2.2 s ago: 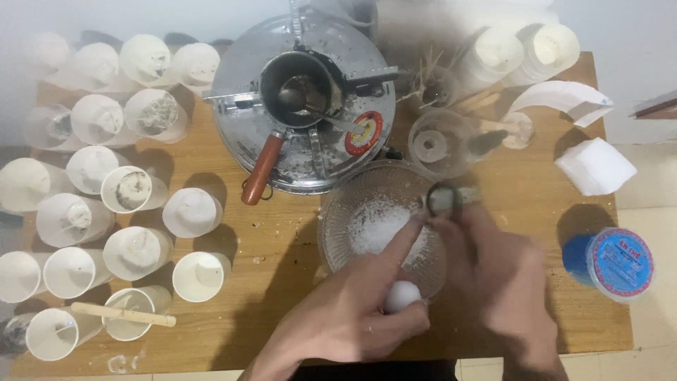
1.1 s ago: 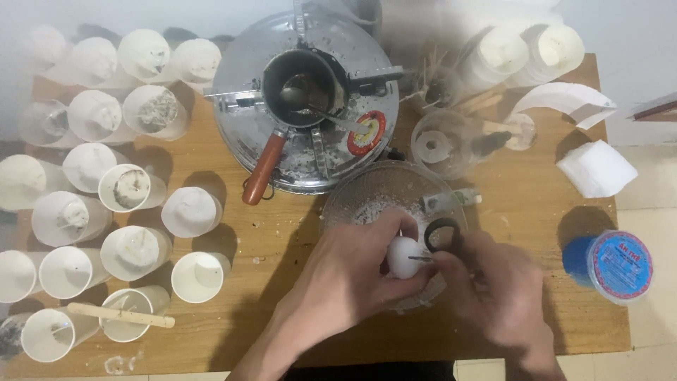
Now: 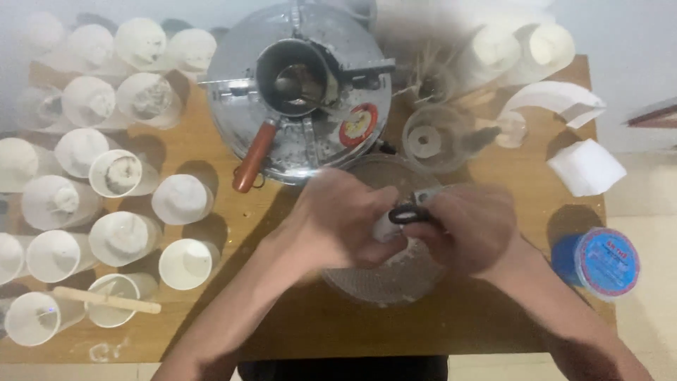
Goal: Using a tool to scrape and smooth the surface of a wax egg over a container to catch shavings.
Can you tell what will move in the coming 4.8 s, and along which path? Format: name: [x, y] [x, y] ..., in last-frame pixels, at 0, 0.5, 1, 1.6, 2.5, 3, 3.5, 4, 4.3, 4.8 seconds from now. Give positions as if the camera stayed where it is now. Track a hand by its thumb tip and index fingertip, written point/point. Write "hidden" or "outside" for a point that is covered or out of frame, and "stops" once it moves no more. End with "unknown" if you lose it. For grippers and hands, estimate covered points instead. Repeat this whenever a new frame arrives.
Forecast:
white wax egg: [387, 226] [388, 250] [379, 213] [390, 221] [389, 213] [389, 210] [388, 212] [398, 229] stops
black-handled scissors: [421, 219] [413, 242] [457, 196] [468, 194] [454, 196] [454, 196] [452, 200] [452, 208] stops
left hand: [410, 224]/[379, 224] [419, 248]/[377, 240] [417, 252]/[408, 207] [409, 249]/[393, 218] [400, 231]/[402, 202] [400, 228]/[400, 199] [402, 233]/[409, 188] [406, 249]/[417, 217] [408, 251]/[416, 220] [407, 250]/[419, 210]
right hand: [412, 232]/[424, 219] [408, 257]/[424, 242] [455, 195]/[459, 196] [462, 193]/[467, 200] [447, 195]/[460, 197] [450, 194]/[460, 195] [441, 202]/[454, 200] [439, 210]/[458, 214] [440, 213]/[449, 199] [438, 218]/[447, 199]

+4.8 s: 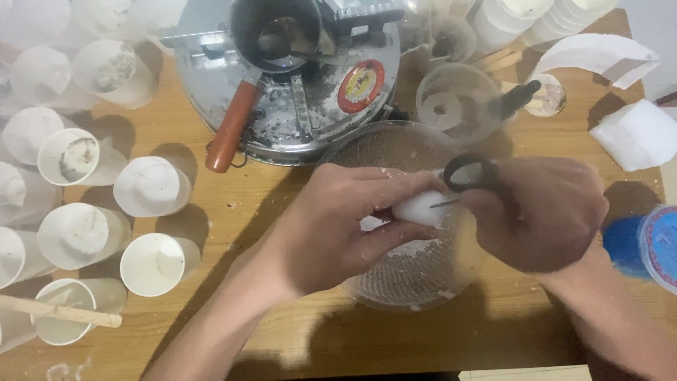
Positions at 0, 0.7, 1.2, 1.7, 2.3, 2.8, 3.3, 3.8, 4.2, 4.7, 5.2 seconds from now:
white wax egg: [420, 207] [415, 213] [418, 217] [415, 203] [427, 193] [440, 215] [447, 216] [436, 198] [433, 196] [432, 202] [421, 200]
black-handled scissors: [480, 185] [461, 206] [466, 202] [485, 185] [495, 166] [474, 176] [481, 180] [486, 176] [481, 179] [474, 184] [453, 195]
left hand: [432, 235]/[447, 179] [433, 237]/[445, 191] [431, 238]/[443, 193] [426, 226]/[439, 190] [426, 217]/[451, 177] [447, 244]/[460, 191] [446, 237]/[462, 191] [442, 228]/[448, 172] [443, 221]/[448, 171] [440, 225]/[452, 176] [440, 223]/[448, 184]
right hand: [470, 194]/[477, 172] [452, 222]/[452, 197] [448, 212]/[454, 184] [468, 194]/[485, 179] [502, 166]/[510, 190] [476, 185]/[479, 186] [488, 186]/[476, 176] [490, 187]/[484, 186] [482, 193]/[486, 195] [462, 198]/[484, 175] [452, 208]/[459, 205]

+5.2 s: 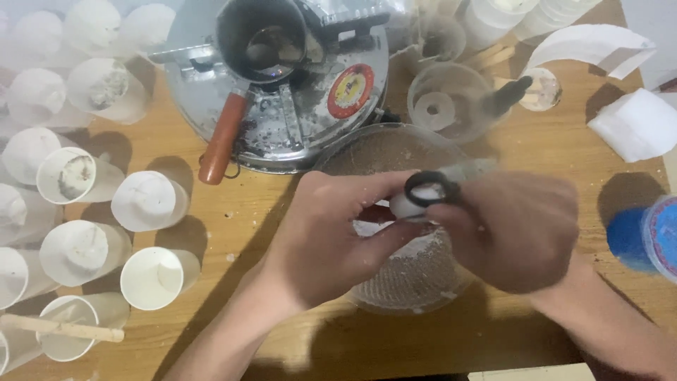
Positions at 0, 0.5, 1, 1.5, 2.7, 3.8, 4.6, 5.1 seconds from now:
white wax egg: [410, 204] [417, 213] [414, 208] [422, 209] [434, 215] [415, 213] [419, 228] [417, 227]
black-handled scissors: [444, 197] [458, 182] [462, 170] [481, 172] [481, 237] [493, 199] [472, 221] [481, 212]
left hand: [430, 227]/[436, 187] [418, 231]/[434, 191] [423, 230]/[431, 186] [427, 240]/[432, 169] [449, 271]/[458, 178] [424, 237]/[432, 183] [425, 235]/[454, 187] [427, 229]/[451, 183]
right hand: [443, 211]/[452, 206] [452, 194]/[467, 180] [460, 178]/[466, 133] [485, 168]/[495, 176] [471, 222]/[470, 218] [479, 199]/[477, 191] [449, 234]/[467, 211] [457, 210]/[467, 207]

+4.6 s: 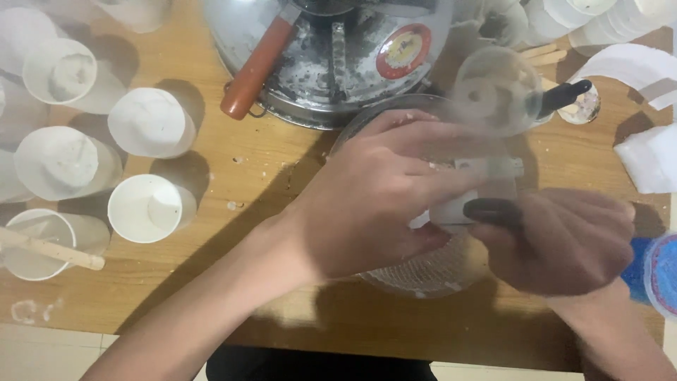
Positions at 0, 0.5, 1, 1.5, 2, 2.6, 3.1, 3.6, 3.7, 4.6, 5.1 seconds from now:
black-handled scissors: [499, 216] [513, 209] [521, 200] [500, 222] [512, 220] [512, 214] [521, 201] [488, 226] [513, 204] [508, 210] [489, 229]
left hand: [450, 221]/[511, 173] [457, 215]/[512, 169] [458, 215]/[508, 167] [463, 228]/[515, 168] [463, 238]/[518, 180] [451, 224]/[501, 172] [450, 222]/[516, 168] [446, 237]/[511, 170] [445, 231]/[519, 170] [450, 235]/[519, 175] [477, 238]/[516, 163]
right hand: [474, 225]/[493, 206] [490, 201]/[497, 201] [513, 204]/[525, 200] [471, 228]/[503, 221] [502, 204]/[493, 212] [500, 202]/[508, 215] [510, 189]/[513, 195] [469, 238]/[478, 223] [501, 210]/[515, 200] [488, 215]/[521, 209] [460, 235]/[459, 226]

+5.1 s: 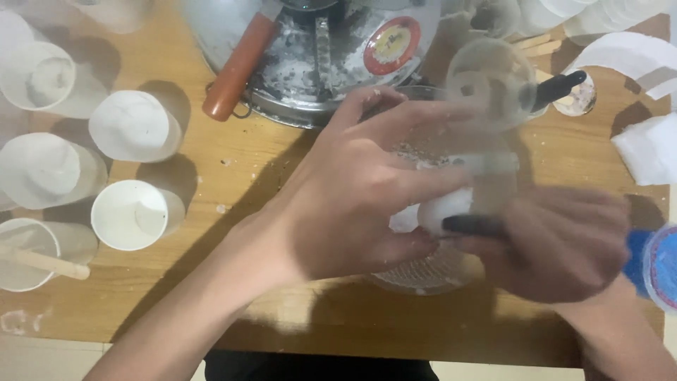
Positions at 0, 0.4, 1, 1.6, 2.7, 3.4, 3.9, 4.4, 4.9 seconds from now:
white wax egg: [442, 213] [453, 193] [491, 206] [458, 212] [437, 214] [438, 203] [440, 213] stops
black-handled scissors: [480, 228] [538, 191] [525, 192] [498, 187] [467, 211] [456, 218] [481, 199] [466, 209] [473, 209]
left hand: [468, 238]/[504, 160] [453, 208]/[476, 165] [492, 237]/[514, 164] [462, 230]/[475, 186] [446, 227]/[464, 189] [453, 225]/[455, 182] [447, 224]/[469, 176] [439, 231]/[465, 181] [438, 230]/[462, 187]
right hand: [450, 235]/[450, 224] [548, 189]/[526, 211] [525, 213]/[516, 214] [493, 201]/[497, 204] [460, 216]/[495, 221] [446, 227]/[495, 229] [466, 201]/[477, 185] [462, 219]/[470, 193] [456, 212]/[472, 192]

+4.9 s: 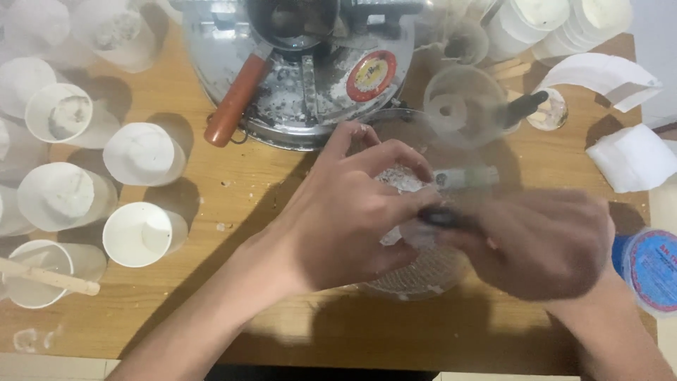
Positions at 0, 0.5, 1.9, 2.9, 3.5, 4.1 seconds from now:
white wax egg: [419, 229] [422, 225] [426, 219] [426, 210] [419, 216] [427, 205]
black-handled scissors: [451, 220] [453, 228] [469, 216] [466, 221] [473, 212] [543, 171]
left hand: [420, 241]/[438, 200] [431, 240]/[440, 201] [421, 235]/[451, 191] [417, 236]/[460, 179] [417, 239]/[451, 194] [422, 240]/[448, 177]
right hand: [435, 224]/[449, 205] [442, 240]/[457, 219] [452, 224]/[486, 230] [447, 232]/[480, 220] [453, 219]/[472, 220] [542, 183]/[566, 231]

